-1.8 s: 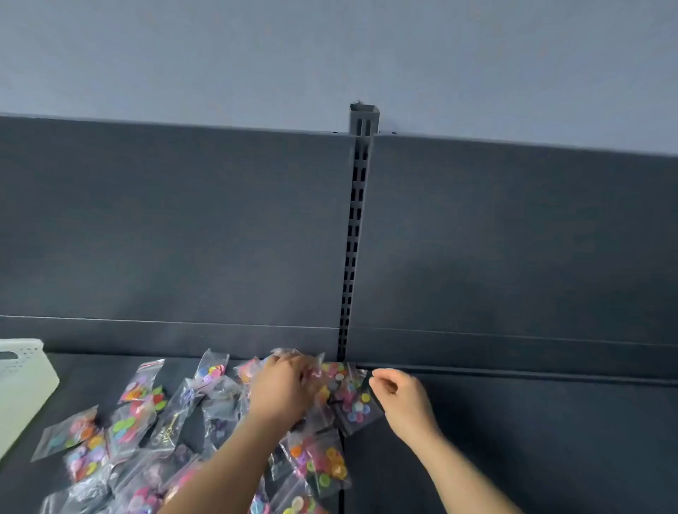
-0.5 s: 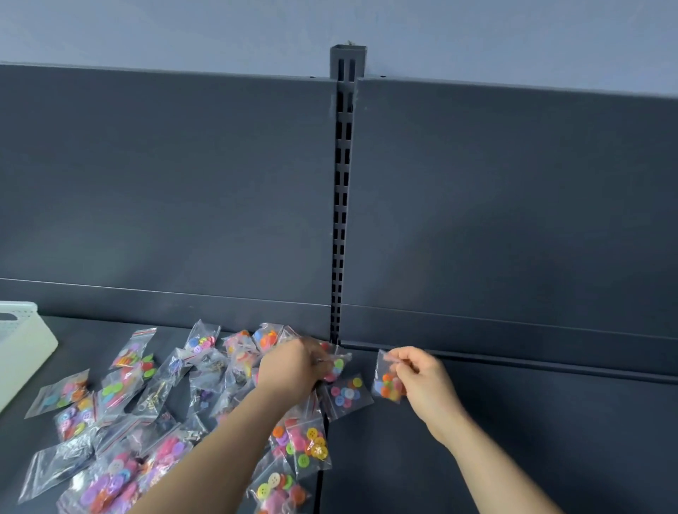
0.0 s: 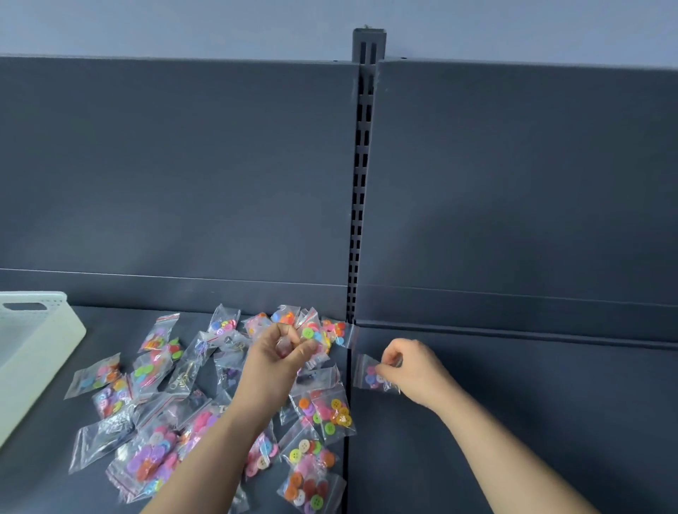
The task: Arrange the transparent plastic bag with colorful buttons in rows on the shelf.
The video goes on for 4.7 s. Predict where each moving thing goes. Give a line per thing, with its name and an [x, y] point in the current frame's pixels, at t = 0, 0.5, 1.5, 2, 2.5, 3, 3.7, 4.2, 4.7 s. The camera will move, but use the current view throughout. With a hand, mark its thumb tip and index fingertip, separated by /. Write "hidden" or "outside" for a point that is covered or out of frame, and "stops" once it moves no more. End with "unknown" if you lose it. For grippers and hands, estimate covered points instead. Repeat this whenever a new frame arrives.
bag of pink and multicolor buttons: [310, 332] [418, 369] [458, 351] [451, 350] stops
bag of blue, pink and yellow buttons: [373, 374] [495, 395] [489, 356] [484, 351] stops
bag of green, orange and white buttons: hidden hidden hidden hidden hidden [524, 381] [565, 371] [528, 359] [525, 356]
left hand: [316, 342]/[300, 348] [422, 368]/[414, 359] [469, 367]/[463, 357] [460, 372]/[462, 364] [460, 373]/[463, 365] [465, 366]/[463, 352] [555, 382]/[563, 389] [507, 377]/[503, 370] [507, 377]/[501, 366]
right hand: [377, 369]/[386, 369] [511, 400]/[504, 392] [503, 356]/[488, 346] [503, 377]/[479, 361] [504, 371]/[479, 357] [528, 350]/[509, 332] [581, 369]/[582, 365] [540, 368]/[532, 359] [536, 369]/[526, 358]

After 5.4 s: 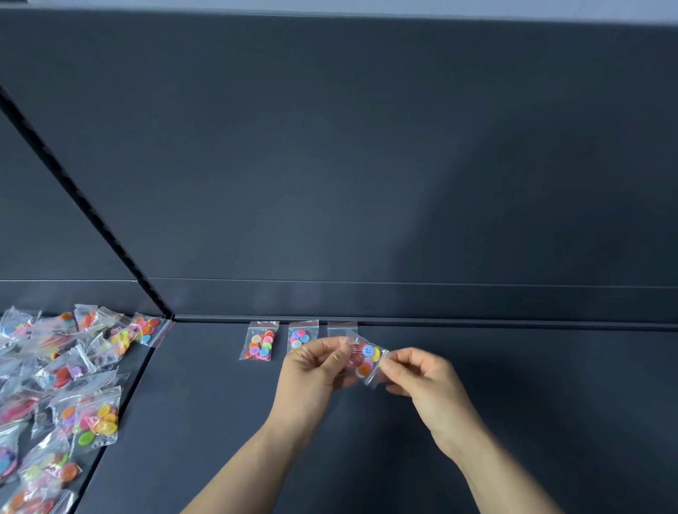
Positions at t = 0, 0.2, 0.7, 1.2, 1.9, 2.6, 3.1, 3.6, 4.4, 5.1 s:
bag of yellow, blue, orange and pink buttons: [366, 359] [395, 354] [378, 349] [378, 342] stops
bag of orange, pink and blue buttons: [149, 330] [149, 330] [149, 330] [149, 330] [149, 330] [149, 330] [149, 330] [149, 330] [142, 328] [234, 362]
bag of mostly yellow buttons: [99, 418] [99, 418] [99, 418] [99, 418] [99, 418] [82, 427] [110, 375] [153, 337] [198, 359] [261, 389]
bag of red and blue buttons: [63, 372] [63, 372] [63, 372] [63, 372] [63, 372] [63, 372] [63, 372] [66, 366] outside [124, 350]
bag of red, pink and green buttons: [18, 408] [18, 408] [18, 408] [18, 408] [18, 408] outside hidden hidden hidden hidden
left hand: [350, 348]/[361, 347] [344, 366]/[359, 364] [344, 371]/[346, 354] [339, 367]/[343, 351] outside outside outside [66, 363]/[61, 357] outside [123, 333]/[127, 357]
right hand: [381, 362]/[379, 367] [413, 337]/[408, 342] [385, 355]/[381, 344] [385, 347]/[379, 335] [253, 343]/[246, 336] [101, 407]/[105, 410] [134, 356]/[132, 357] [169, 325]/[165, 321] [147, 334]/[154, 334] [259, 362]/[250, 342]

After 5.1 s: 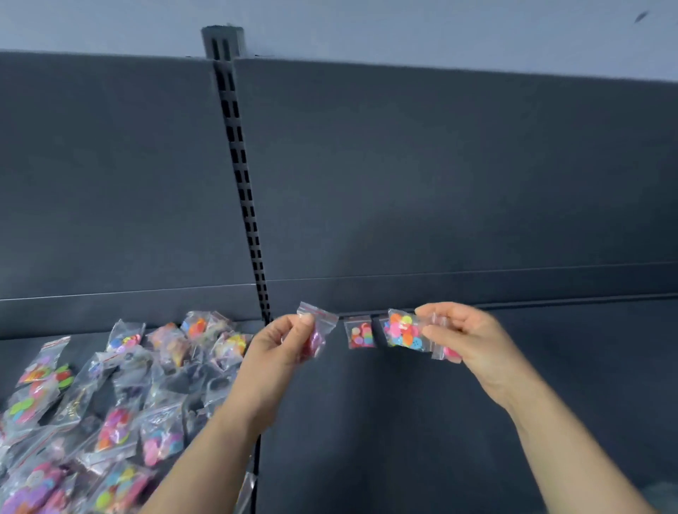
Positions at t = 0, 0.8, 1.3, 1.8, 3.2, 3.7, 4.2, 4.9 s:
bag of orange, pink and blue buttons: [406, 331] [513, 346] [526, 345] [503, 331] [491, 322] stops
bag of mostly yellow buttons: [444, 346] [555, 347] [566, 356] [532, 337] [552, 325] [535, 324] [524, 321] [521, 320]
bag of red and blue buttons: [316, 329] [476, 350] [486, 341] [472, 347] [518, 326] hidden hidden [531, 333]
left hand: [315, 314]/[318, 334] [512, 356]/[491, 360] [523, 345]/[517, 350] [487, 343]/[480, 323] [544, 317]/[547, 326] [519, 336]/[511, 322] [521, 337]/[515, 317] [560, 342]/[549, 340]
right hand: [423, 330]/[416, 314] [537, 325]/[532, 337] [535, 335]/[535, 341] [516, 322]/[514, 324] [557, 328]/[545, 319] [544, 323]/[550, 329] [524, 327]/[516, 320] [551, 317]/[544, 322]

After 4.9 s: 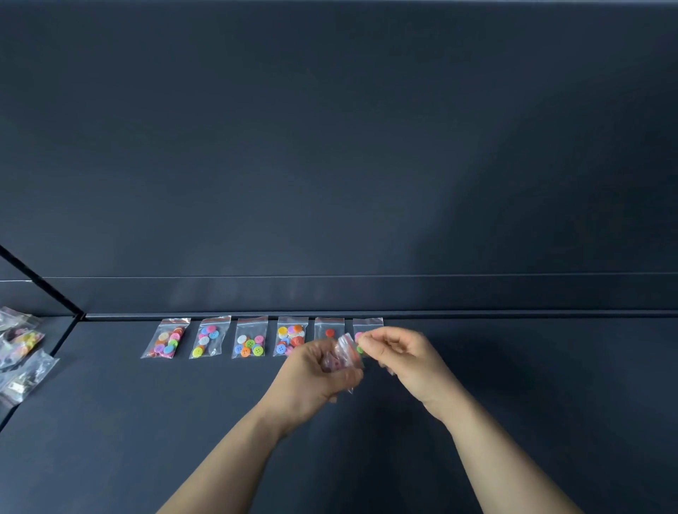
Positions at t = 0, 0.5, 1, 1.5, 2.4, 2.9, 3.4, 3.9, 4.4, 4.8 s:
bag of red and blue buttons: [342, 358] [387, 355] [410, 344] [408, 336] stops
bag of red, pink and green buttons: hidden hidden hidden hidden [236, 375] [129, 423] [144, 395] [153, 391] stops
left hand: [361, 375]/[353, 371] [389, 363]/[377, 361] [375, 366]/[379, 335] [378, 365]/[383, 334] [221, 400]/[221, 386] [123, 406]/[121, 374] [122, 402]/[115, 392] [127, 395]/[130, 383] outside outside
right hand: [359, 343]/[356, 346] [406, 338]/[402, 348] [419, 318]/[415, 308] [415, 352]/[405, 340] [251, 378]/[246, 378] [152, 409]/[148, 409] [163, 380]/[159, 383] [169, 373]/[173, 369] [124, 352]/[121, 353] outside

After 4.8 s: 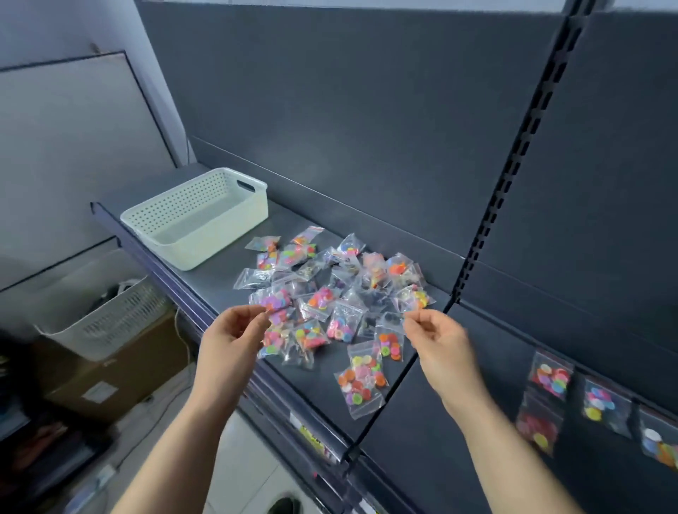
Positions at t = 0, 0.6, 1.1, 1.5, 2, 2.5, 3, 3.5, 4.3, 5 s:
bag of purple, orange and yellow buttons: [307, 235] [307, 235] [307, 235] [307, 235] [305, 223] [377, 294] [568, 480] [605, 465] [600, 459] [612, 464]
bag of green and pink buttons: [291, 255] [291, 255] [288, 256] [319, 238] [345, 268] [389, 318] outside outside [621, 511] outside
bag of blue, yellow and purple buttons: [267, 260] [267, 260] [267, 260] [267, 260] [246, 232] hidden hidden hidden hidden hidden
bag of orange, white and green buttons: [263, 244] [267, 243] [249, 239] [242, 233] [232, 226] hidden hidden hidden hidden hidden
left hand: [266, 313]/[268, 310] [258, 235]/[261, 226] [243, 237]/[236, 234] [271, 255]/[259, 256] [241, 225]/[236, 220] [350, 289]/[343, 284] [554, 481]/[546, 497] [537, 437]/[553, 419] [551, 442]/[561, 418] outside
right hand: [406, 319]/[402, 317] [302, 253]/[296, 250] [288, 255]/[293, 251] [325, 234]/[319, 227] [305, 220]/[309, 223] [383, 297]/[395, 280] [600, 483]/[586, 478] [632, 463]/[617, 459] [626, 467]/[628, 448] outside

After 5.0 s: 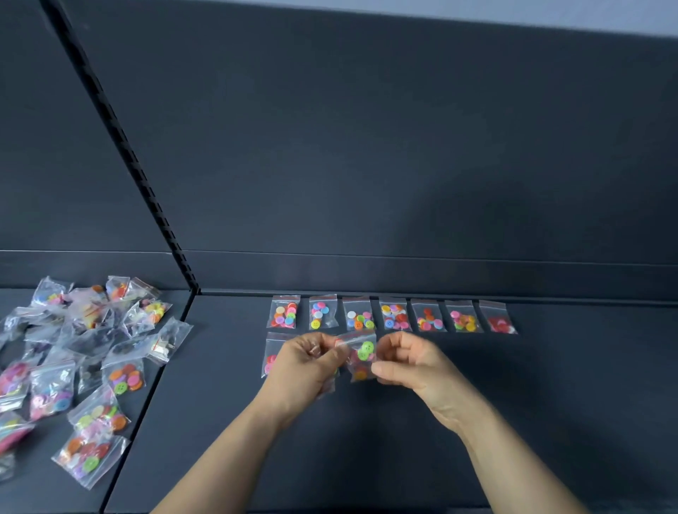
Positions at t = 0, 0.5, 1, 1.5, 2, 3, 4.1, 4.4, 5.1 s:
bag of green and pink buttons: [360, 356] [370, 359] [362, 355] [363, 355] [369, 355] [382, 355] stops
bag of blue, yellow and purple buttons: hidden hidden hidden hidden [370, 348] [407, 352] [428, 367] hidden hidden
bag of orange, white and green buttons: hidden hidden hidden hidden hidden hidden [433, 345] [461, 351] [452, 369]
left hand: [345, 345]/[343, 359] [332, 358]/[328, 348] [325, 373]/[331, 359] [335, 356]/[330, 339] [369, 341]/[369, 328] [367, 358]/[371, 346] [445, 355]/[418, 326] [456, 356]/[446, 348] [433, 345]/[445, 344]
right hand: [371, 367]/[372, 357] [377, 353]/[389, 342] [359, 354]/[358, 345] [360, 353]/[363, 332] [378, 352]/[381, 354] [412, 360]/[406, 344] [447, 340]/[443, 341] [468, 337]/[464, 342] [469, 352]/[466, 361]

